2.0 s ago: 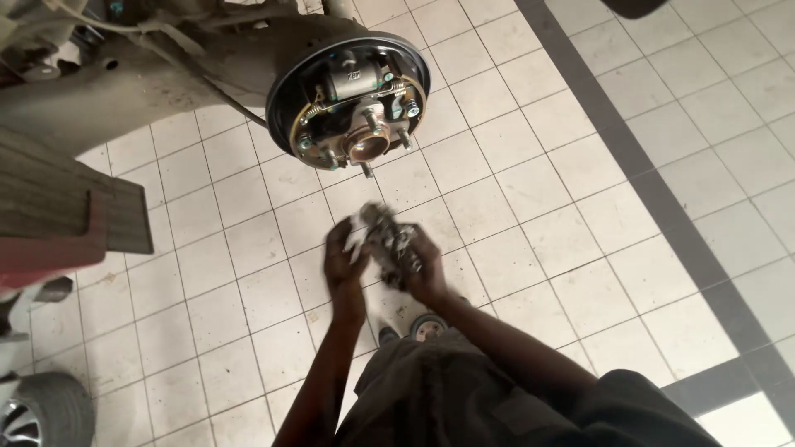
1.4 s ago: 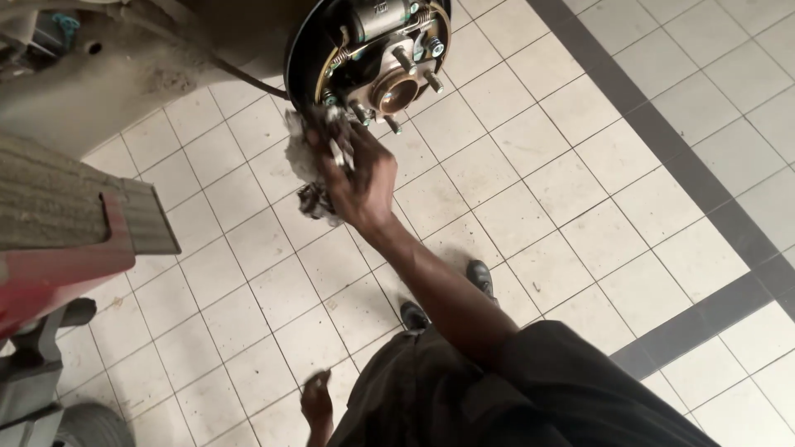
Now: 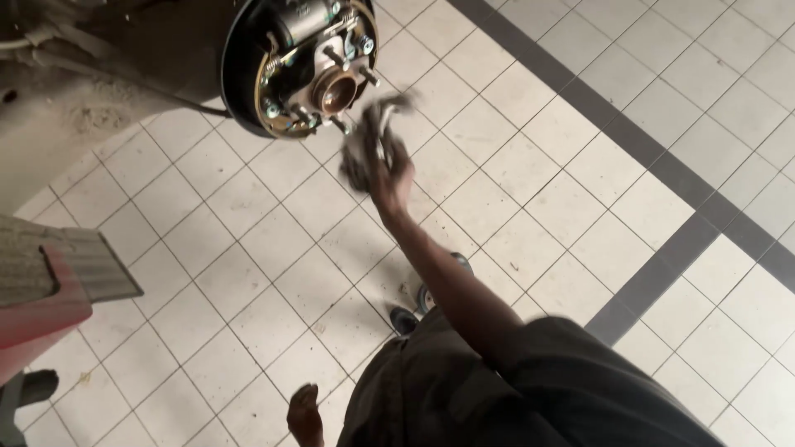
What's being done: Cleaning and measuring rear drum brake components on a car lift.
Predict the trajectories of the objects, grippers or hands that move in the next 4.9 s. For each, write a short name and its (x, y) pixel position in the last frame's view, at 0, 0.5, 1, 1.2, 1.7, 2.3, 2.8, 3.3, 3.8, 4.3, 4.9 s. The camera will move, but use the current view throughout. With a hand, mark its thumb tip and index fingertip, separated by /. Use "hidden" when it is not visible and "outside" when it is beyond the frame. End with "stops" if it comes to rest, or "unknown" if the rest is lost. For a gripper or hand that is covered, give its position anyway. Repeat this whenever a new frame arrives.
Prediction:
dirty white cleaning rag: (370, 144) (342, 139) (321, 228) (363, 282) (407, 236) (431, 190) (420, 168) (437, 94) outside outside outside
left hand: (316, 386)/(311, 384) (322, 403)/(314, 403) (291, 315)/(283, 305) (340, 267)/(330, 245) (397, 245)/(379, 206) (412, 196)/(397, 180) (424, 170)/(404, 173) (352, 85)/(342, 99) outside outside outside
right hand: (362, 158)/(358, 143) (348, 153)/(346, 141) (340, 212)/(327, 201) (370, 276)/(344, 249) (401, 257)/(386, 216) (418, 233)/(411, 151) (397, 195)/(394, 100) (410, 95)/(400, 74) outside outside (330, 1)/outside

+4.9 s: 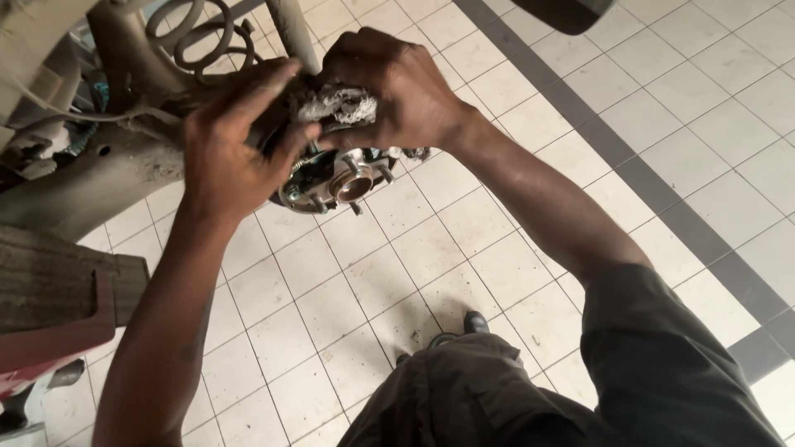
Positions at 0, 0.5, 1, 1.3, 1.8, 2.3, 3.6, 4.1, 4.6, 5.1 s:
dirty white cleaning rag: (338, 107) (346, 105) (334, 114) (335, 108) (350, 94) (373, 105) (362, 345) (342, 345) (267, 190) (270, 203)
left hand: (307, 112)/(293, 74) (294, 106)/(292, 97) (296, 118)/(289, 107) (298, 117)/(286, 121) (286, 125)/(277, 121) (279, 155)/(284, 130) (280, 351)/(301, 336) (330, 312)/(339, 297) (305, 157)/(300, 148) (305, 127)/(295, 128)
right hand: (334, 119)/(328, 79) (342, 111)/(324, 100) (350, 110)/(309, 95) (348, 108)/(314, 102) (338, 124)/(306, 113) (354, 109)/(319, 110) (315, 335)/(306, 331) (353, 328)/(321, 299) (332, 158)/(328, 154) (316, 118)/(328, 109)

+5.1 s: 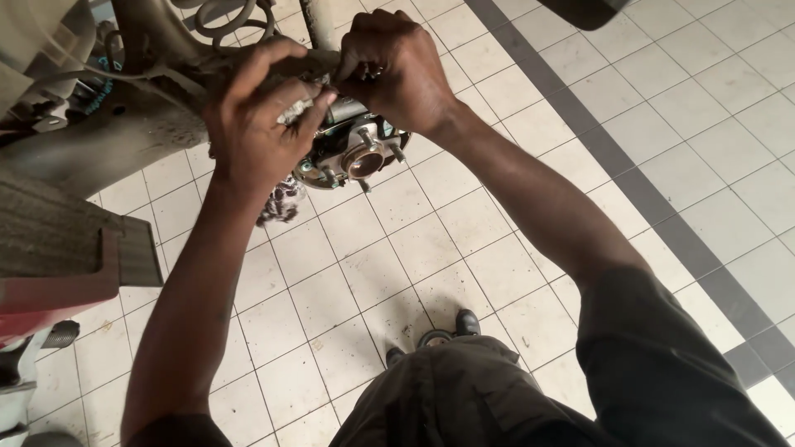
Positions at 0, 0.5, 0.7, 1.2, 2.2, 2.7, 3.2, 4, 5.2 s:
dirty white cleaning rag: (283, 168) (289, 174) (292, 175) (281, 188) (397, 199) (409, 174) (444, 191) (403, 185) (334, 223)
left hand: (322, 95)/(313, 95) (323, 79)/(321, 77) (325, 83)/(329, 78) (342, 130)/(334, 74) (326, 200)/(350, 202) (356, 176)/(364, 163) (432, 164)/(426, 156) (347, 318)/(332, 294) (301, 427)/(300, 426)
right hand: (333, 88)/(346, 80) (359, 81)/(338, 73) (374, 86)/(343, 82) (361, 54)/(360, 68) (364, 52)/(377, 86) (377, 60)/(379, 60) (403, 60)/(399, 54) (406, 179)/(421, 160) (320, 230)/(330, 194)

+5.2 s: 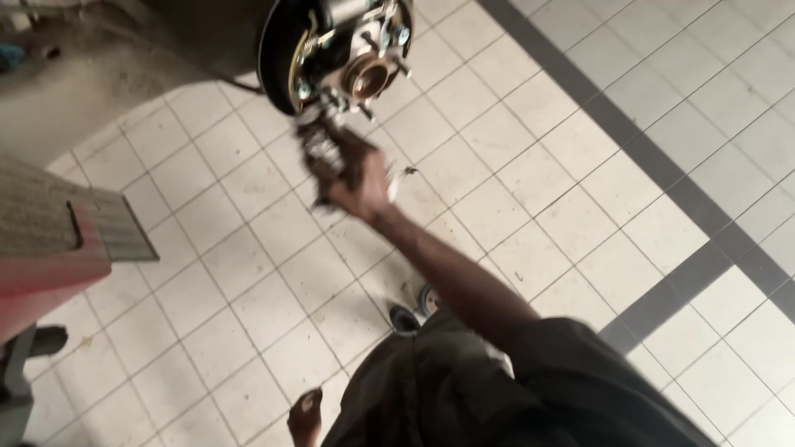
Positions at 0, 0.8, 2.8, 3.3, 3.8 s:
dirty white cleaning rag: (325, 151) (419, 96) (499, 9) outside (370, 157)
right hand: (311, 162)/(317, 118) (399, 115)/(421, 86) (458, 28)/(449, 14) (432, 4)/outside (365, 132)/(363, 98)

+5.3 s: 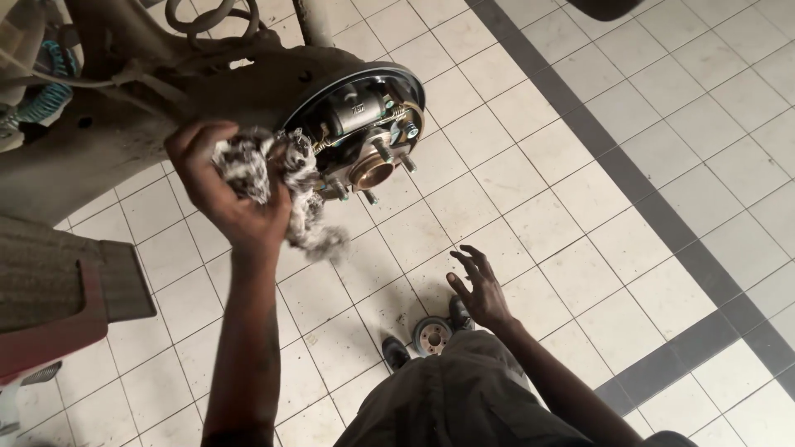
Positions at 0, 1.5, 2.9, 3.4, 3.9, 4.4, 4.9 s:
dirty white cleaning rag: (276, 180) (488, 300) hidden hidden hidden hidden hidden
steel vernier caliper: hidden hidden outside outside outside outside (405, 352)
left hand: (275, 152)/(247, 129) (489, 319)/(472, 269) outside outside outside outside (358, 354)/(354, 354)
right hand: (447, 277)/(452, 252) (514, 294)/(487, 266) unknown

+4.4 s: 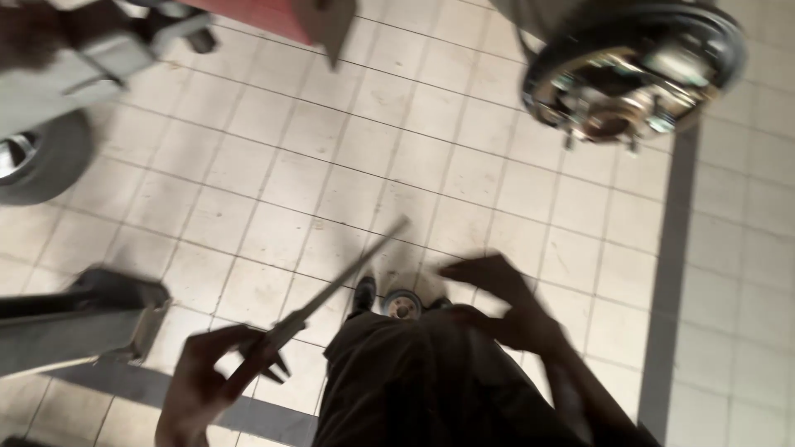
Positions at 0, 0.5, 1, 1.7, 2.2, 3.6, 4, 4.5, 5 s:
steel vernier caliper: (317, 302) (479, 288) (564, 284) (688, 294) (668, 239) (713, 199) (708, 196) (710, 192) (704, 187)
left hand: (266, 345)/(271, 341) (436, 258)/(430, 256) (557, 246)/(546, 241) (534, 227)/(540, 201) (595, 206)/(599, 198) (648, 162)/(642, 154) (643, 161)/(639, 153) (644, 157)/(639, 149) (635, 151)/(629, 143)
right hand: (454, 311)/(442, 270) (449, 277)/(444, 283) (545, 269)/(519, 273) (713, 300)/(699, 283) (695, 269)/(686, 250) (728, 227)/(721, 213) (726, 224)/(717, 210) (731, 222)/(721, 207) (736, 222)/(724, 207)

